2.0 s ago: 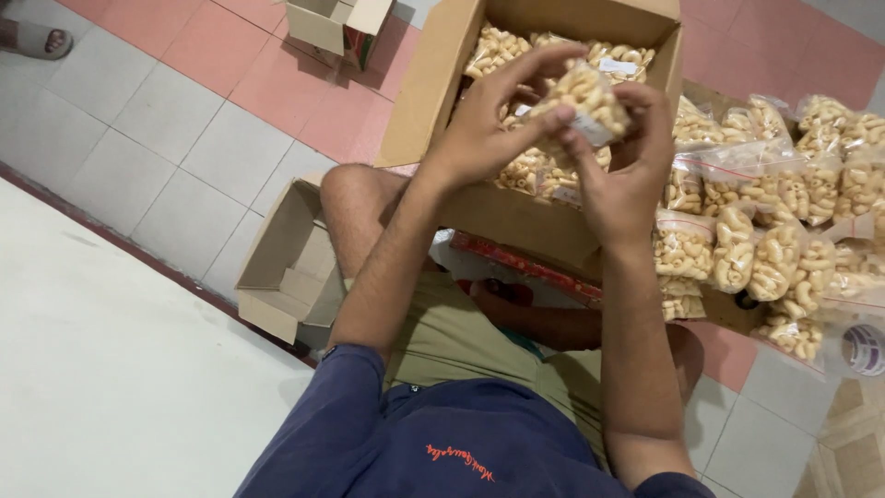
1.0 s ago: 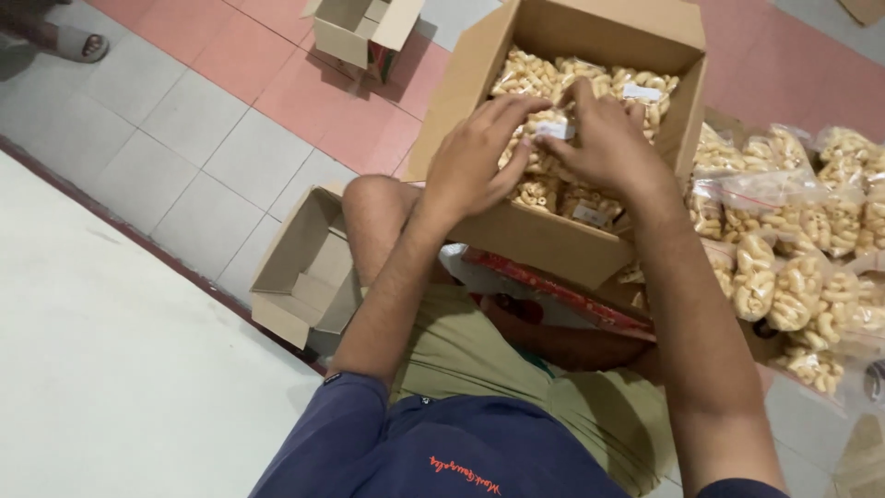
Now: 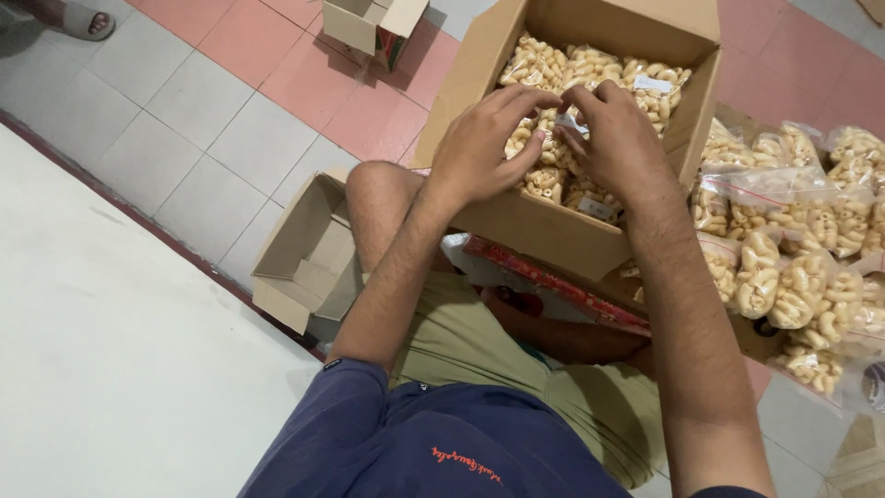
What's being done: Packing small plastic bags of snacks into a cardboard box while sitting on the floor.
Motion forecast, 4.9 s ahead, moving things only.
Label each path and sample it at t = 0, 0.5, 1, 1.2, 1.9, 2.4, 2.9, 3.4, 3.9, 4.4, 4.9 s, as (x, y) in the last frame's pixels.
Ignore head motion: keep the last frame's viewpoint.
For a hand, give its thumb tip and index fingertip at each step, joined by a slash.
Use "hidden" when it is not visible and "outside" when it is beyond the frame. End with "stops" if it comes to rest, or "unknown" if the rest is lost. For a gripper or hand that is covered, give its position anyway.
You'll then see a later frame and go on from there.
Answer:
small clear bag of snacks: (772, 201) (772, 201) (772, 201) (772, 201) (772, 201) (772, 201) (772, 201) (772, 201) (784, 201) (860, 173) (617, 151)
left hand: (541, 131)/(557, 101) (541, 131)/(555, 107) (541, 132)/(555, 112) (542, 132)/(554, 112) (539, 132)/(552, 117) (547, 139)/(550, 120) (544, 139)/(548, 122) (550, 139)/(557, 120) (554, 138)/(559, 124) (553, 137)/(560, 120) (602, 143)/(603, 130)
right hand: (558, 133)/(567, 110) (557, 134)/(566, 111) (557, 135)/(565, 112) (554, 136)/(563, 114) (572, 155)/(574, 142) (620, 179)/(614, 175) (839, 254)/(842, 238) (814, 225)/(842, 198) (774, 183)/(783, 179) outside (641, 95)/(639, 92)

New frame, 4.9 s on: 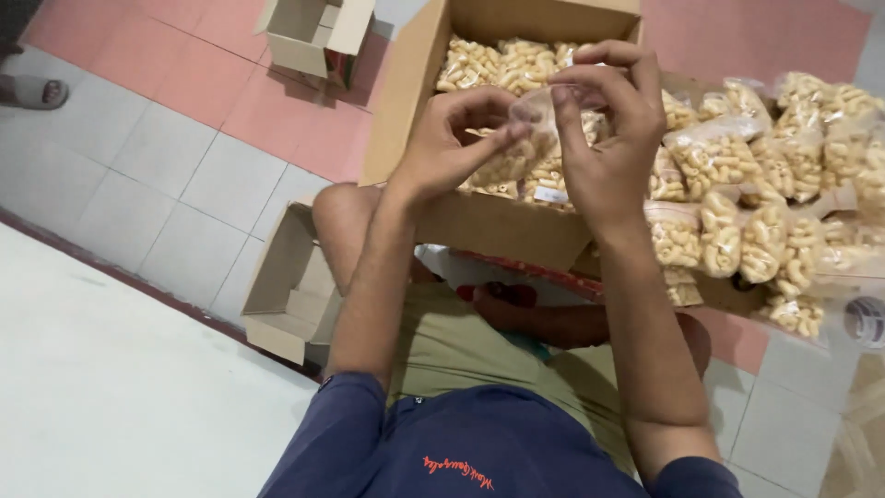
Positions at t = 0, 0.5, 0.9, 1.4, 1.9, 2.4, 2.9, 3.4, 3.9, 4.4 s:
small clear bag of snacks: (523, 142) (531, 99) (540, 88) (540, 106) (536, 123) (536, 129) (528, 130) (520, 114) (530, 119) (560, 93)
left hand: (530, 131)/(531, 118) (508, 100)/(522, 83) (517, 98)/(521, 100) (520, 111)/(526, 99) (512, 107)/(516, 94) (531, 185)/(528, 80) (534, 140)/(528, 98) (521, 104)/(517, 83) (531, 127)/(527, 81) (468, 93)/(457, 64)
right hand: (556, 80)/(554, 77) (548, 110)/(552, 107) (556, 106)/(567, 83) (563, 105)/(568, 92) (570, 107)/(567, 102) (571, 106)/(574, 101) (564, 111)/(555, 104) (528, 134)/(537, 96) (541, 142)/(553, 101) (582, 100)/(589, 89)

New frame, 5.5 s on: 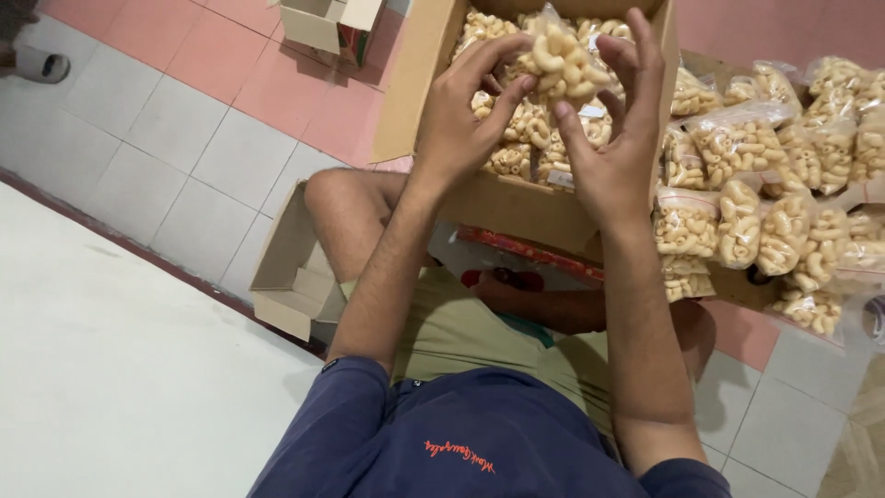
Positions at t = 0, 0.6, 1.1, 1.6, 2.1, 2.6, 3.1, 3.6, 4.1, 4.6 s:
small clear bag of snacks: (559, 62) (540, 63) (465, 85) (468, 93) stops
left hand: (532, 80)/(531, 43) (478, 165)/(477, 166) (505, 156)/(488, 178) (511, 157)/(492, 175) (512, 160)/(494, 174) (523, 155)/(501, 164) (535, 168)/(529, 179) (546, 169)/(546, 180) (551, 172)/(544, 188) (551, 165)/(502, 184)
right hand: (557, 98)/(640, 15) (544, 92)/(574, 51) (476, 98)/(464, 77) (487, 99)/(474, 74) (549, 154)/(546, 138) (562, 210)/(568, 173) (559, 215)/(563, 175) (557, 214)/(562, 177) (570, 214)/(573, 180) (818, 246)/(856, 225)

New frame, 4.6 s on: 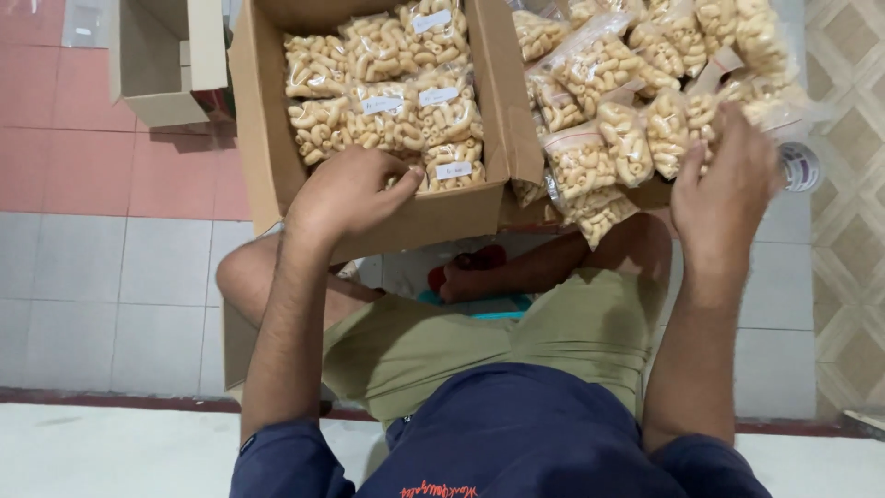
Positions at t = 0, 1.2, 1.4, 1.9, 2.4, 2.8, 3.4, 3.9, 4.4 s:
small clear bag of snacks: (704, 125) (354, 89) (381, 99) (379, 114) (391, 109) (394, 95) (393, 108) (389, 112) (378, 98)
left hand: (422, 172)/(384, 210) (362, 118)/(341, 79) (387, 134)/(370, 90) (357, 116)/(356, 110) (370, 115)/(366, 99) (392, 116)/(379, 123) (384, 132)/(381, 105) (379, 135)/(375, 111) (364, 119)/(355, 89)
right hand: (696, 140)/(719, 107) (400, 111)/(369, 71) (397, 94)/(391, 92) (393, 114)/(405, 40) (409, 108)/(407, 44) (405, 109)/(415, 68) (409, 99)/(410, 118) (403, 106)/(402, 131) (396, 133)/(366, 91)

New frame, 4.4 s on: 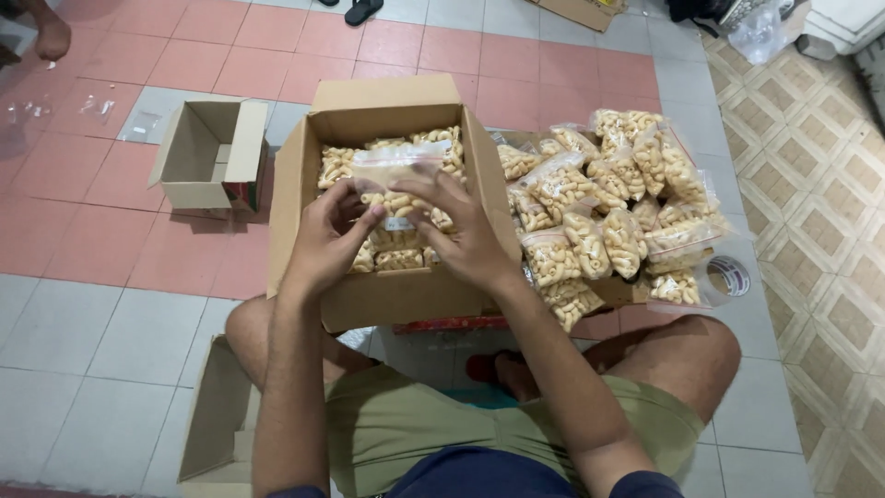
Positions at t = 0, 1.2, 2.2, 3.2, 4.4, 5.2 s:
small clear bag of snacks: (397, 194) (402, 207) (398, 208) (395, 209) (407, 250) (407, 256)
left hand: (384, 207)/(380, 186) (385, 211)/(360, 161) (391, 214)/(357, 160) (384, 212)/(349, 163) (404, 254)/(378, 252) (397, 260)/(374, 245)
right hand: (408, 218)/(391, 186) (396, 245)/(404, 188) (404, 246)/(408, 195) (416, 207)/(430, 164) (401, 268)/(385, 242) (393, 246)/(388, 213)

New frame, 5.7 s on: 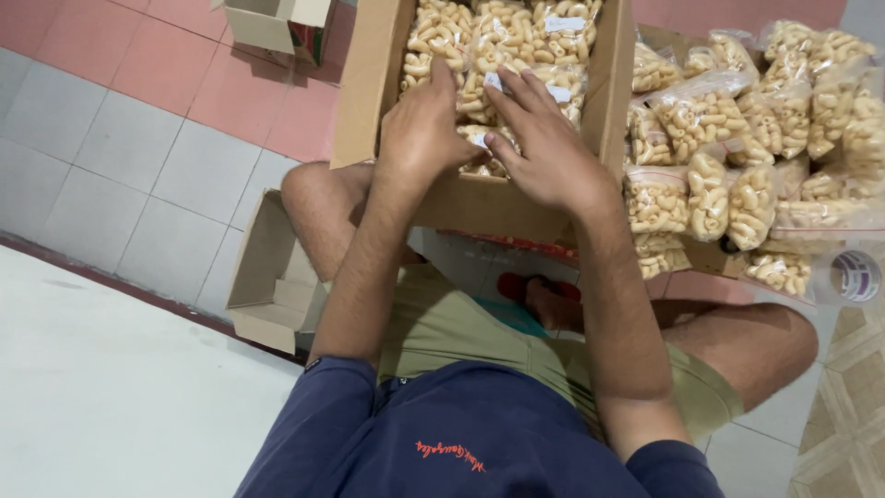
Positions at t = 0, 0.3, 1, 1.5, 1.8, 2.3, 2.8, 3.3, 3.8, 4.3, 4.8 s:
small clear bag of snacks: (751, 208) (751, 208) (751, 208) (751, 208) (751, 208) (751, 208) (772, 193) (606, 84) (495, 107) (486, 90) (490, 82)
left hand: (476, 146)/(443, 59) (468, 144)/(480, 19) (472, 140)/(476, 55) (487, 137)/(484, 36) (499, 144)/(501, 116) (504, 134)/(505, 97) (519, 132)/(505, 98) (495, 71)/(517, 74) (508, 146)/(501, 76) (487, 69)/(480, 71) (484, 70)/(482, 63)
right hand: (486, 135)/(487, 81) (487, 133)/(490, 95) (483, 139)/(486, 100) (501, 128)/(499, 106) (495, 204)/(506, 170) (591, 217)/(595, 189) (775, 227)/(814, 188) (639, 83)/(630, 51) (539, 94)/(524, 75) (496, 124)/(483, 74) (495, 132)/(483, 86)

